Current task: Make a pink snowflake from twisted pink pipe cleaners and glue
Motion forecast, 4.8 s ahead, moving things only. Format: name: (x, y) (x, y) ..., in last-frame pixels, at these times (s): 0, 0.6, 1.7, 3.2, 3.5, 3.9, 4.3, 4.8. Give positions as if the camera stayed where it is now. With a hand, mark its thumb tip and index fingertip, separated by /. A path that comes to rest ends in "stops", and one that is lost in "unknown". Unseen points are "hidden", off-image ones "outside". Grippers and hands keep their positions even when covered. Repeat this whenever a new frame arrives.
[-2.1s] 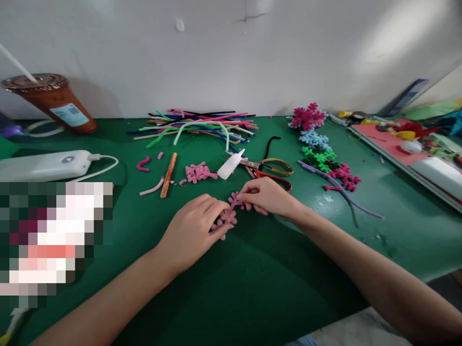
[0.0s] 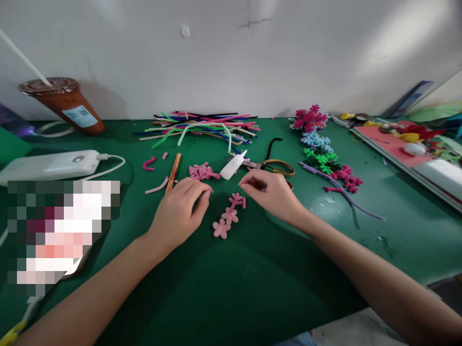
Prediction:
pink pipe cleaner branch: hidden hidden (210, 191) (250, 199) (247, 196) hidden hidden hidden
left hand: (206, 195)/(212, 195) (200, 190)/(207, 175) (209, 199)/(208, 201) (225, 226)/(229, 216) (232, 225)/(222, 213) (230, 222)/(226, 217) (231, 219)/(227, 217) (232, 219)/(227, 218)
right hand: (244, 185)/(241, 188) (220, 253)/(217, 246) (233, 197)/(226, 193) (250, 196)/(252, 200) (251, 199)/(249, 202) (239, 202)/(229, 207) (236, 205)/(234, 211) (238, 208)/(238, 213)

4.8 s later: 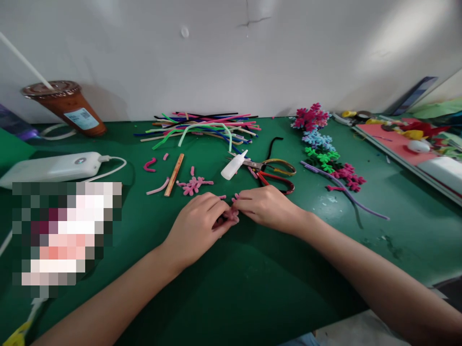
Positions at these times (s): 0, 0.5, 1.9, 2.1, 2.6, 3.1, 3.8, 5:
pink pipe cleaner branch: hidden hidden (242, 199) (242, 199) (237, 194) (251, 191) (253, 209) hidden
left hand: (233, 219)/(229, 218) (234, 220)/(229, 217) (221, 204)/(226, 205) (219, 204)/(224, 205) (216, 202)/(223, 202) (226, 208)/(227, 200) (233, 223)/(234, 215) (232, 221)/(233, 214)
right hand: (239, 208)/(239, 213) (238, 209)/(239, 216) (245, 193)/(258, 206) (244, 193)/(255, 206) (243, 204)/(235, 195) (254, 194)/(244, 191) (254, 211)/(250, 212) (244, 211)/(240, 215)

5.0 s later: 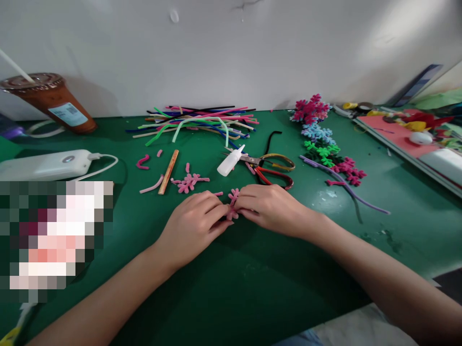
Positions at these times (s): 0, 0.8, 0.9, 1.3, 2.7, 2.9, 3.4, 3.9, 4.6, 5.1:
pink pipe cleaner branch: hidden hidden hidden hidden hidden hidden (211, 195) (211, 202) (215, 206) (218, 209)
left hand: (229, 219)/(230, 212) (231, 220)/(231, 210) (233, 222)/(230, 208) (229, 220)/(230, 209) (228, 217)/(225, 216) (230, 219)/(224, 216) (207, 197)/(215, 193) (204, 201)/(219, 188) (207, 205)/(225, 193) (211, 208)/(227, 197)
right hand: (241, 209)/(237, 213) (246, 193)/(243, 195) (250, 186)/(245, 188) (247, 191)/(243, 193) (238, 195)/(231, 203) (238, 196)/(231, 205) (246, 184)/(237, 185) stops

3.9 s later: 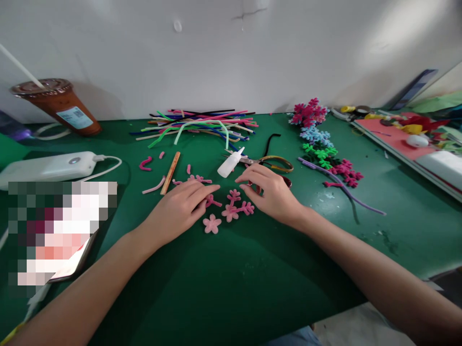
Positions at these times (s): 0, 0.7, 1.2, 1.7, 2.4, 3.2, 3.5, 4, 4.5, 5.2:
pink pipe cleaner branch: (212, 202) (215, 206) (218, 209) hidden hidden hidden (218, 204) (220, 204) hidden hidden
left hand: (204, 201)/(219, 189) (207, 205)/(225, 194) (211, 208)/(227, 197) (217, 211)/(226, 208) (218, 211)/(227, 210) (213, 208)/(224, 202) (208, 207)/(220, 199) (214, 209)/(224, 199) (216, 212)/(225, 208) (220, 209)/(227, 206)
right hand: (246, 185)/(237, 185) (244, 186)/(237, 185) (245, 185)/(237, 186) (248, 203)/(240, 207) (242, 206)/(238, 212) (243, 206)/(239, 211) (250, 192)/(247, 196) (247, 200)/(242, 203) (244, 202)/(238, 202) (237, 208)/(230, 208)

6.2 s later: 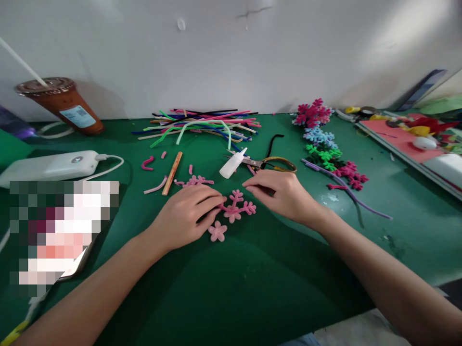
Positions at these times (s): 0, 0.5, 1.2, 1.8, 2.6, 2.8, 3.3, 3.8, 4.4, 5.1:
pink pipe cleaner branch: hidden hidden hidden hidden (193, 185) (196, 186) (193, 181) (232, 200) (241, 216) (243, 230)
pink pipe cleaner branch: (190, 184) (190, 184) (190, 184) (190, 184) hidden hidden hidden (177, 189) (181, 193) (181, 193)
left hand: (213, 208)/(225, 201) (201, 192)/(204, 188) (217, 207)/(221, 195) (234, 219)/(232, 209) (198, 190)/(199, 180) (197, 190)/(202, 184) (192, 184)/(196, 180) (223, 204)/(224, 198) (217, 200)/(218, 199) (222, 223)/(229, 218)
right hand: (254, 186)/(244, 190) (254, 184)/(246, 187) (247, 206)/(245, 210) (243, 208)/(246, 213) (251, 185)/(250, 189) (251, 186)/(249, 190) (250, 187)/(249, 192) (234, 214)/(231, 214) (248, 208)/(245, 214) (251, 226)/(253, 233)

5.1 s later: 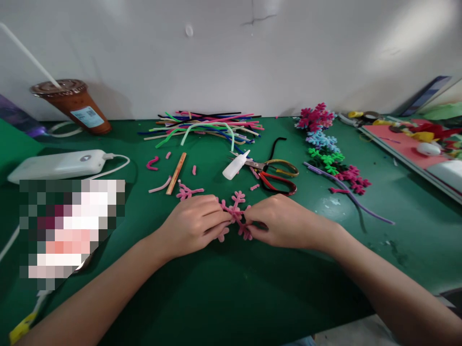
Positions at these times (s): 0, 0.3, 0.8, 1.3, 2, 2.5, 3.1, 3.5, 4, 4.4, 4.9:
pink pipe cleaner branch: (251, 212) (251, 212) (251, 212) (251, 212) (251, 212) hidden hidden hidden (248, 214) (248, 204) (239, 197)
left hand: (224, 223)/(232, 219) (228, 226)/(239, 219) (229, 227)/(242, 219) (231, 229)/(242, 219) (226, 215)/(233, 206) (225, 217)/(235, 202) (227, 217)/(239, 202) (227, 218)/(240, 201) (221, 210)/(234, 201) (216, 206)/(225, 203) (222, 214)/(225, 211)
right hand: (253, 227)/(255, 234) (252, 227)/(257, 232) (262, 194)/(253, 197) (261, 193)/(254, 195) (258, 199)/(251, 202) (250, 225)/(246, 230) (244, 225)/(249, 230) (243, 225)/(248, 229) (245, 220)/(252, 226) (252, 196)/(249, 199) (242, 203)/(239, 207)

